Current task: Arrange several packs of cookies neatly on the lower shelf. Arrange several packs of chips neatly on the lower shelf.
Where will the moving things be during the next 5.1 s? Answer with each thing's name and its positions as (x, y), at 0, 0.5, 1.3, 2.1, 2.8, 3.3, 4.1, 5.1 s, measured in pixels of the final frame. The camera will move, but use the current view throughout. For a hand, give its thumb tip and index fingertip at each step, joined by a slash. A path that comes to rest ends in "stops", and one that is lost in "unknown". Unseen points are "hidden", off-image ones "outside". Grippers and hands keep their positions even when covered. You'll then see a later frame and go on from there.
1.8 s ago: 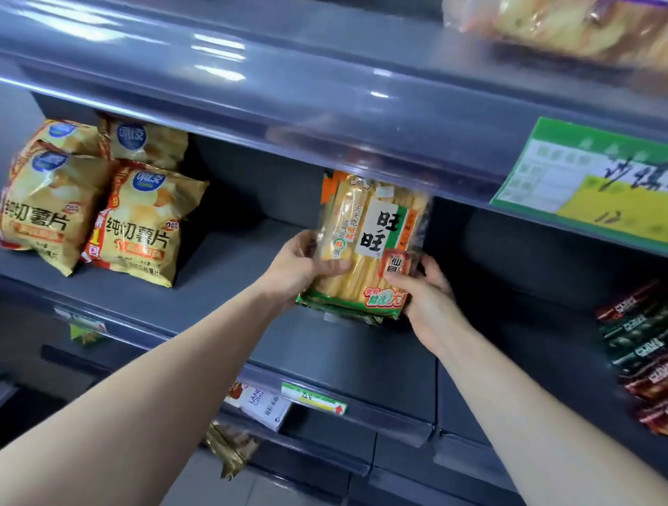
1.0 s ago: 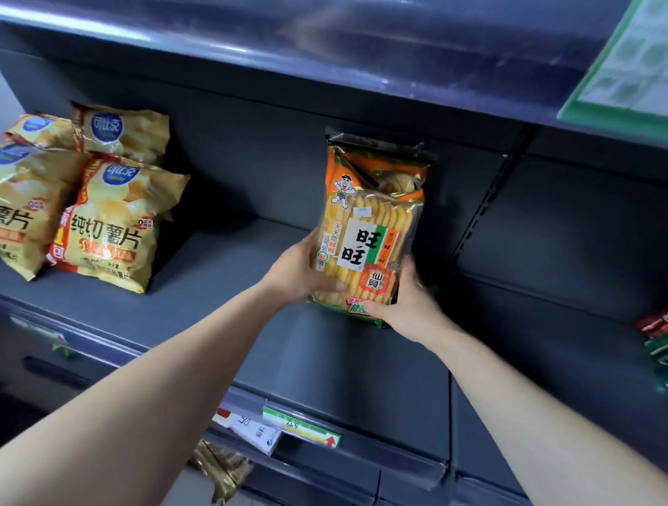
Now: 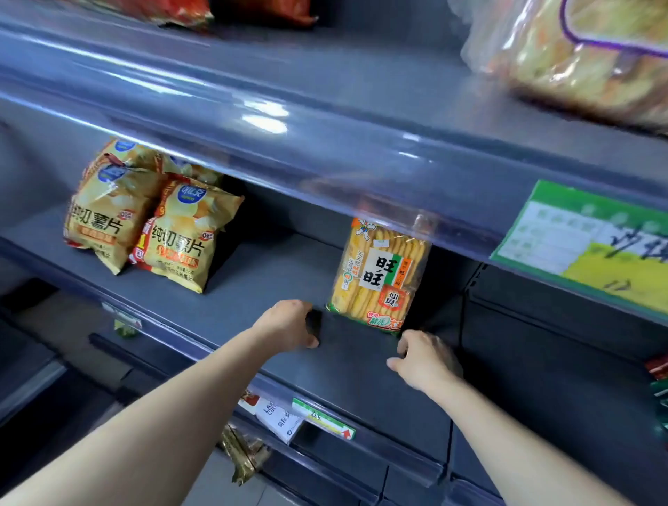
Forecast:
yellow potato chip bag: (186, 232) (186, 232) (160, 233) (145, 223) (161, 198) (118, 197) stops
yellow potato chip bag: (190, 170) (190, 170) (190, 170) (209, 166) (239, 167) stops
yellow potato chip bag: (110, 212) (110, 212) (110, 212) (110, 212) (110, 212) (120, 225) (101, 220) (112, 200)
left hand: (315, 342)/(313, 315) (185, 306)/(188, 289) (154, 238)/(158, 170) (162, 238)/(164, 180) (184, 232)/(174, 160) (98, 209)/(68, 162) (71, 230)/(45, 168) (87, 215)/(58, 154)
right hand: (390, 356)/(401, 349) (268, 340)/(283, 329) (184, 254)/(213, 230) (226, 177)/(237, 179) (262, 172)/(281, 174) (119, 128)/(134, 133) (138, 166)/(138, 167) unknown

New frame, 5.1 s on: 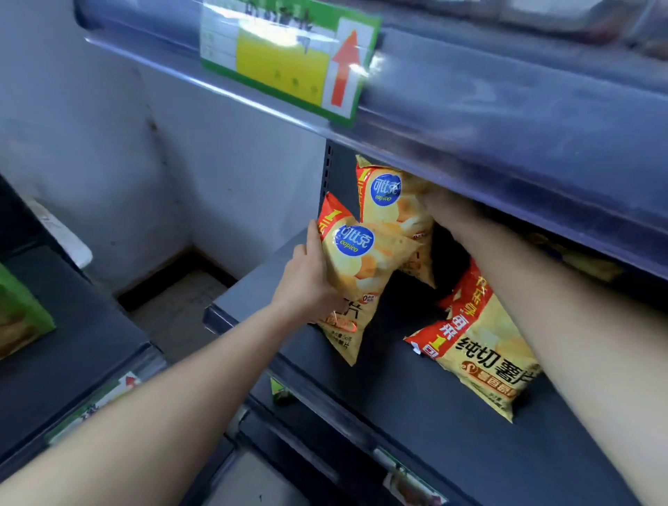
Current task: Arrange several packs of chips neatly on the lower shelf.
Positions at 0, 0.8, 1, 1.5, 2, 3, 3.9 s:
yellow potato chip bag: (488, 339) (488, 339) (488, 339) (532, 377) (528, 332) (558, 388) hidden
yellow potato chip bag: (355, 276) (417, 283) (420, 280) (423, 281) (419, 273) (444, 313) (444, 313)
left hand: (347, 306)/(313, 218) (408, 311)/(366, 228) (414, 317)/(372, 227) (418, 324)/(373, 239) (399, 300)/(372, 235) (397, 368)/(391, 325) unknown

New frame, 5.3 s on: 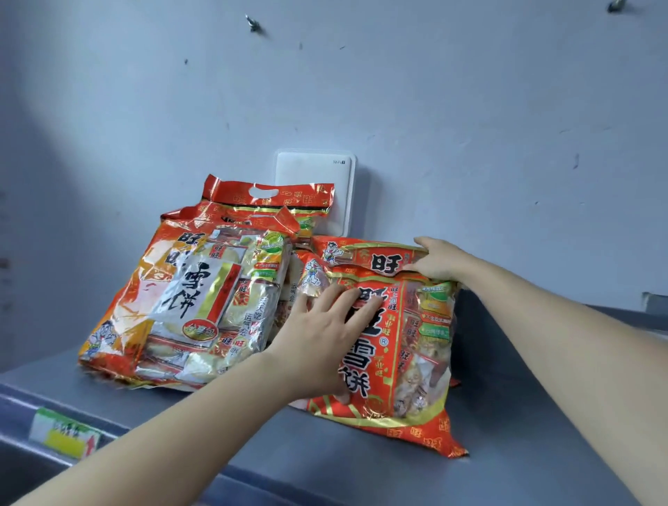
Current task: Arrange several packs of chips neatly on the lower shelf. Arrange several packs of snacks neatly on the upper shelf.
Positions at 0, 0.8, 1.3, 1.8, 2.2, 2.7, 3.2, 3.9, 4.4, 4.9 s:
red snow cracker bag: (371, 349) (387, 331) (382, 332) (382, 332) (382, 332) (382, 332) (382, 332) (382, 332) (383, 327) (374, 327)
red snow cracker bag: (371, 258) (387, 248) (392, 249) (396, 249) stops
orange and clear snow cracker bag: (193, 300) (193, 300) (204, 307) (211, 307) (237, 287) (225, 289) (239, 291) (234, 290) (276, 297) (276, 297)
orange and clear snow cracker bag: (271, 203) (271, 203) (275, 206) (283, 211) (289, 196) (291, 197) (303, 194) (296, 195) stops
left hand: (356, 393)/(381, 284) (361, 390)/(387, 290) (273, 299)/(247, 250) (219, 341)/(221, 246) (242, 325)/(242, 235) (235, 327)/(201, 236) (247, 334)/(223, 237) (268, 310)/(264, 243) (413, 331)/(404, 276) (659, 446)/(630, 373)
right hand: (393, 269)/(413, 243) (419, 267)/(425, 258) (285, 239)/(298, 222) (289, 214)/(283, 212) (294, 160)/(297, 187) (310, 212)/(316, 202) (334, 211)/(329, 205) (351, 214)/(355, 207) (487, 289)/(488, 286) outside

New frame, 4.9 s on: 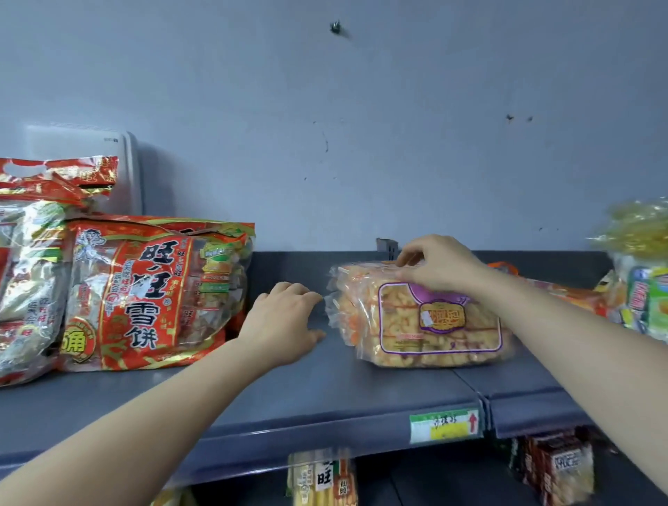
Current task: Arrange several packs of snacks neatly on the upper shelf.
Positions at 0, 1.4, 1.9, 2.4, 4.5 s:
purple-label sachima pack: (433, 321) (472, 326) (475, 328) (492, 338) (480, 335)
purple-label sachima pack: (360, 297) (382, 269) (387, 271) (399, 272) hidden
left hand: (327, 325)/(323, 287) (458, 279)/(431, 289) (457, 285)/(434, 292) (475, 298)/(441, 298) (483, 326)/(450, 272)
right hand: (392, 273)/(396, 267) (422, 275)/(426, 266) (429, 280)/(436, 269) (443, 259)/(457, 253) (420, 298)/(419, 297)

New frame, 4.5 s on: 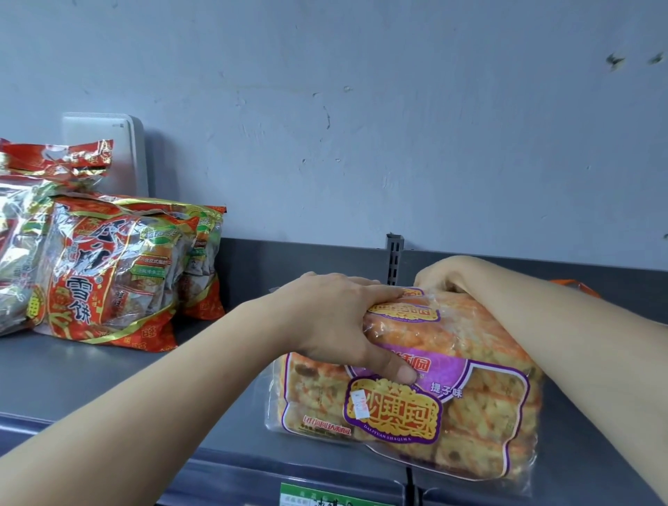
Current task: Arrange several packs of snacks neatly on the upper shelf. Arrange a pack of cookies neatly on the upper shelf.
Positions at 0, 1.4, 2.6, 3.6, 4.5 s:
purple-label sachima pack: (405, 391) (393, 342) (391, 346) (581, 362) (581, 362)
purple-label sachima pack: hidden (397, 274) (363, 284) stops
left hand: (419, 379)/(415, 286) (369, 349)/(366, 249) (425, 333)/(432, 255) outside outside/(604, 306)
right hand: (412, 316)/(420, 314) (446, 248)/(446, 277) (486, 311)/(493, 263) outside outside

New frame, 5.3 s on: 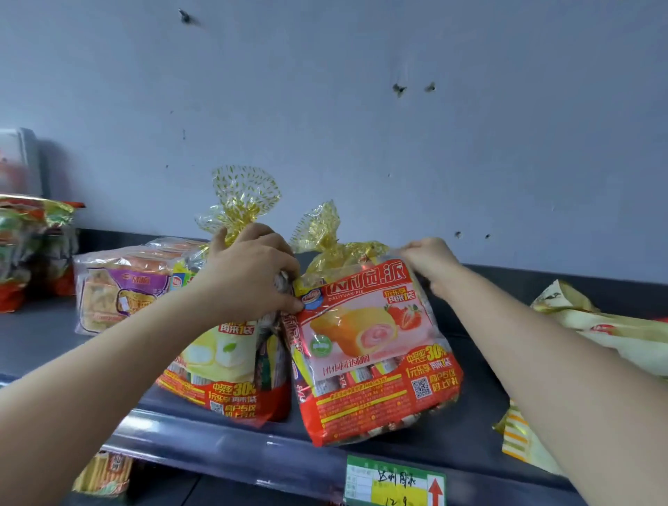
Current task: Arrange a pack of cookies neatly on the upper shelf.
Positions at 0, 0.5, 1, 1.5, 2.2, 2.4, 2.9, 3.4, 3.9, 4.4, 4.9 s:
green pie bag with gold tie: (230, 339) (214, 339) (214, 336) (231, 333) (265, 321) (257, 321) (383, 324) (384, 332) (395, 328) stops
red strawberry pie bag with gold tie: (371, 344) (351, 339) (349, 341) (359, 338) (384, 318) (386, 298) (443, 304) (443, 304) hidden hidden hidden
snack bag with orange handle: hidden hidden hidden (389, 250) (367, 218) (367, 218) hidden hidden hidden hidden hidden
left hand: (309, 302)/(301, 280) (289, 301)/(285, 273) (293, 306)/(282, 280) (312, 287)/(302, 274) (348, 270)/(335, 228) (306, 306)/(341, 261) (423, 306)/(438, 253) (397, 321)/(347, 235) (367, 336)/(355, 257) (397, 328)/(369, 224) (652, 448)/(656, 311)

